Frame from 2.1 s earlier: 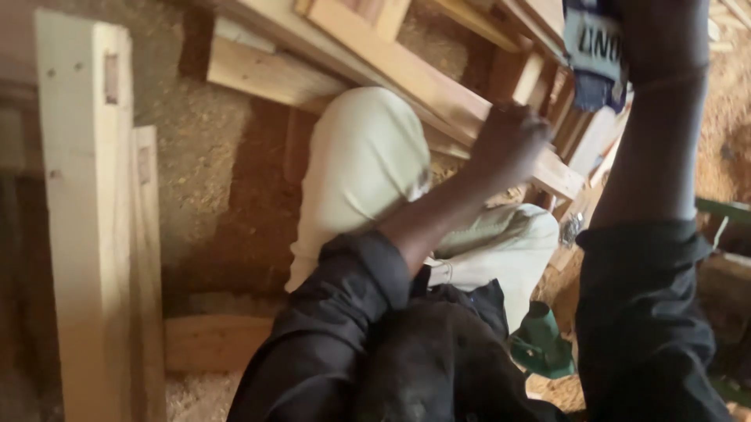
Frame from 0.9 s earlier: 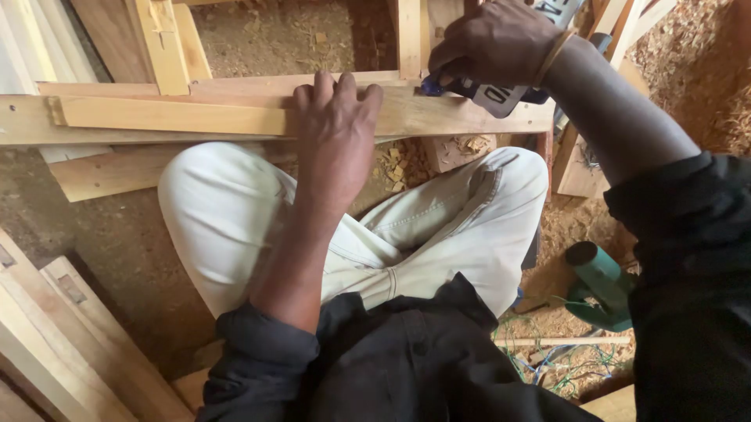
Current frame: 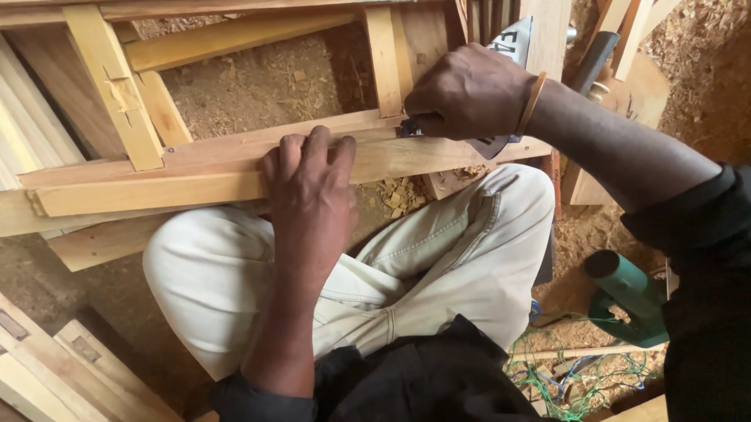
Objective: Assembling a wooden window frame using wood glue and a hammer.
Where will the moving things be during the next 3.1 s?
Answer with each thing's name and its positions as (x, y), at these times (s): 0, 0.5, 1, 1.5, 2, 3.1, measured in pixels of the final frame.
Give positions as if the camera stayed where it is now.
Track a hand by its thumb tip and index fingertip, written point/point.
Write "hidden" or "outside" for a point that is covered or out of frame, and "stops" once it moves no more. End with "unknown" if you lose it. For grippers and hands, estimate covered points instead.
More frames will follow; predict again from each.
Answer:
blue and white glue pouch: (502, 88) (510, 45) (514, 191) (471, 252) (466, 247) (410, 278)
long wooden slat with tenon ends: (197, 188) (197, 188) (203, 192) (275, 150) (369, 170) (369, 170)
short mortised wooden crossbar: (115, 88) (115, 88) (115, 88) (115, 88) (115, 88) (69, 180)
left hand: (342, 188)/(345, 142) (340, 189)/(343, 146) (294, 196)/(304, 151) (292, 166)/(300, 145) (305, 98)/(262, 69) (66, 148)/(62, 134)
right hand: (411, 118)/(439, 114) (420, 107)/(438, 112) (499, 154)/(501, 146) (468, 217)/(458, 211) (458, 218)/(448, 210) (401, 237)/(396, 235)

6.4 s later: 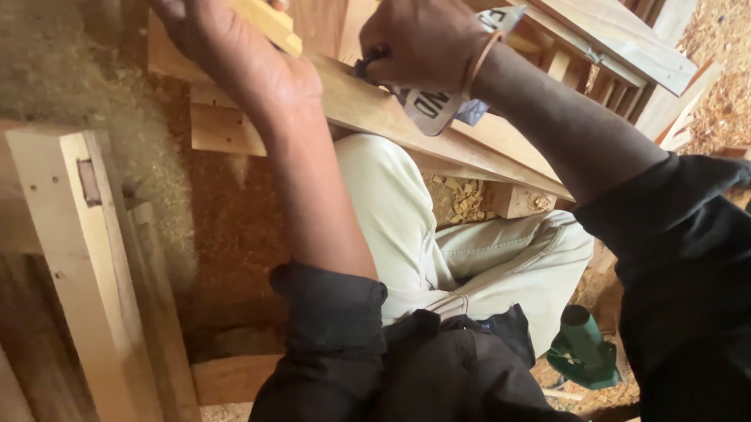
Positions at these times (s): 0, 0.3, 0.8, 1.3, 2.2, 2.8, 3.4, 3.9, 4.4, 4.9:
blue and white glue pouch: (444, 96) (448, 100) (472, 99) (683, 228) (539, 264) (533, 270) (533, 273) (532, 278) (512, 272) (541, 283)
long wooden slat with tenon ends: (516, 147) (516, 147) (516, 147) (516, 147) (516, 147) (516, 147) (516, 147) (516, 147) (516, 147) (521, 165)
short mortised wooden crossbar: (252, 18) outside outside outside outside outside outside outside (383, 3) (383, 3)
left hand: outside outside outside outside (439, 27)/(419, 10) (446, 11)/outside (440, 7)/outside outside (543, 104)/(540, 86) (535, 180)/(552, 162)
right hand: (371, 73)/(378, 61) (379, 74)/(389, 70) (411, 47)/(414, 40) (729, 202)/(696, 183) (559, 240)/(539, 218) (550, 248)/(531, 222) (550, 252)/(527, 225) (548, 256)/(528, 228) (532, 252)/(516, 224) (565, 275)/(553, 240)

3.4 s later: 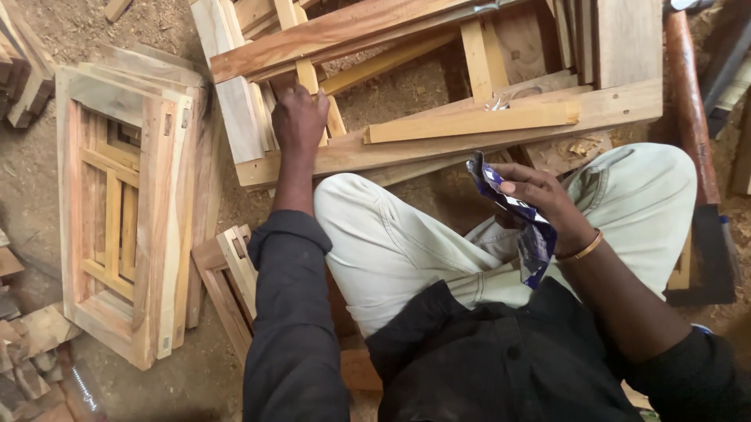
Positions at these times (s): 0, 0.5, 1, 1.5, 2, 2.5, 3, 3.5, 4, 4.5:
blue and white glue pouch: (519, 217) (514, 224) (499, 228) (533, 223) (541, 227) (513, 198) (357, 79) (339, 94) (332, 106) (334, 109)
long wooden slat with tenon ends: (472, 122) (472, 122) (472, 122) (446, 124) (414, 143) stops
short mortised wooden crossbar: (311, 96) (311, 97) (311, 114) stops
short mortised wooden crossbar: (682, 263) (682, 263) (682, 263) (682, 263) (682, 263) (682, 263) (676, 209) (620, 120) (458, 60) (459, 59)
left hand: (321, 90)/(303, 98) (316, 87)/(297, 83) (400, 83)/(384, 78) (481, 126)/(476, 102) (463, 145)/(469, 122) (495, 200)/(493, 192) (347, 86)/(341, 74) (318, 94)/(317, 88) (309, 102)/(311, 96) (307, 102)/(310, 97)
right hand: (505, 188)/(483, 174) (500, 194)/(482, 178) (489, 199)/(474, 180) (540, 201)/(518, 170) (546, 216)/(526, 173) (550, 181)/(573, 150) (671, 215)/(690, 210) (627, 100)/(643, 93) (457, 45)/(468, 45) (452, 45)/(466, 44)

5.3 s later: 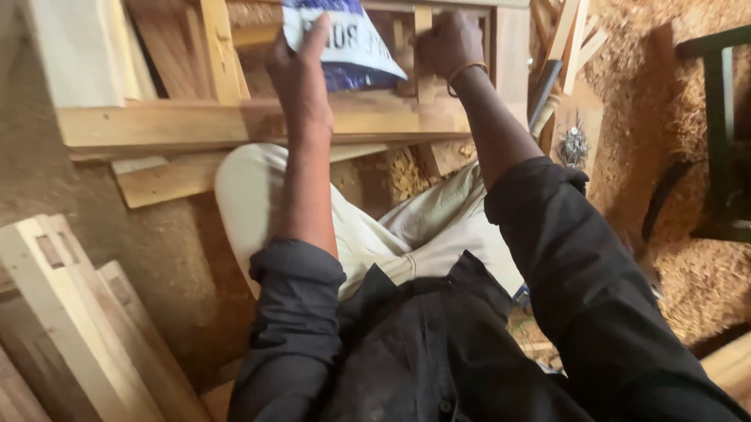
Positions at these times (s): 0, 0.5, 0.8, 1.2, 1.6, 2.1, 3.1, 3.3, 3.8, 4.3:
blue and white glue pouch: (338, 45) (471, 85) (478, 95) (474, 97) (491, 124) (474, 126) (474, 57) (469, 61) (465, 62) (512, 45)
short mortised wooden crossbar: (425, 54) (436, 36) stops
left hand: (317, 18)/(317, 13) (468, 91)/(462, 82) (462, 119)/(460, 108) (464, 125)/(460, 122) (476, 132)/(479, 115) (465, 112)/(454, 112) (466, 124)/(466, 121) stops
right hand: (422, 24)/(431, 28) (490, 72)/(480, 66) (468, 105)/(480, 94) (464, 109)/(471, 90) (492, 108)/(484, 102) (465, 114)/(459, 104) (442, 28)/(458, 33) (437, 31)/(442, 28) (432, 25)/(443, 32) (435, 17)/(450, 27)

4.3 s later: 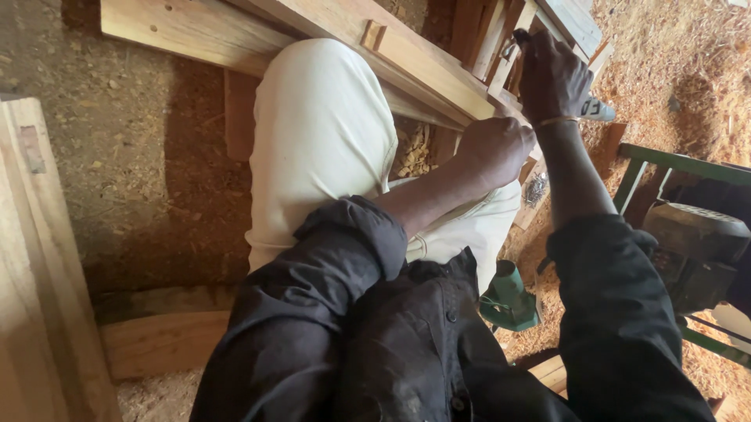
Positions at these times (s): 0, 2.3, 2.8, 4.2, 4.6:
blue and white glue pouch: (575, 103) hidden (471, 26) (563, 214) (506, 241)
long wooden slat with tenon ends: (429, 70) (429, 70) (429, 70) (454, 24) (450, 20)
left hand: (515, 146)/(515, 145) (520, 165)/(499, 160) (493, 160)/(491, 155) (476, 53)/(511, 35) (473, 53)/(499, 41)

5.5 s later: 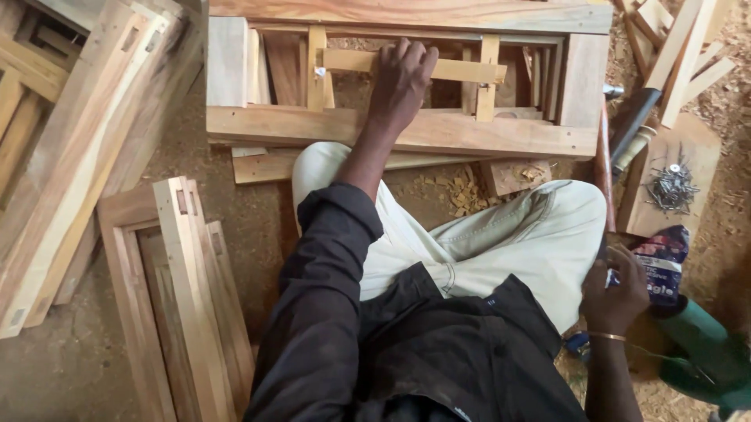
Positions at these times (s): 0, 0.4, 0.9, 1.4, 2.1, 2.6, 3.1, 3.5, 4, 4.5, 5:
long wooden slat with tenon ends: (411, 67) (409, 69) (392, 69) (383, 70) (377, 77) (374, 78) (372, 77) (371, 73) (375, 78) (374, 79) (380, 75)
ball-peen hammer with wooden handle: (606, 158) (606, 158) (606, 158) (606, 158) (616, 156) (496, 140) (500, 136) (498, 123) (496, 121) (454, 141) (453, 91)
left hand: (421, 63)/(428, 49) (420, 62)/(431, 39) (415, 75)/(421, 57) (428, 86)/(408, 57) (433, 80)/(436, 66) (431, 82)/(427, 70) (423, 76)/(425, 70) (426, 76)/(428, 65) (429, 80)/(428, 71) (416, 82)/(423, 66) (411, 82)/(423, 65)
right hand: (601, 261)/(609, 252) (594, 262)/(596, 250) (589, 263)/(591, 253) (613, 220)/(626, 213) (592, 213)/(606, 201) (494, 158)/(488, 160) (493, 159)/(487, 150) (490, 159)/(494, 142) (488, 176)/(504, 145) (463, 204)/(462, 158) (458, 154)/(457, 108)

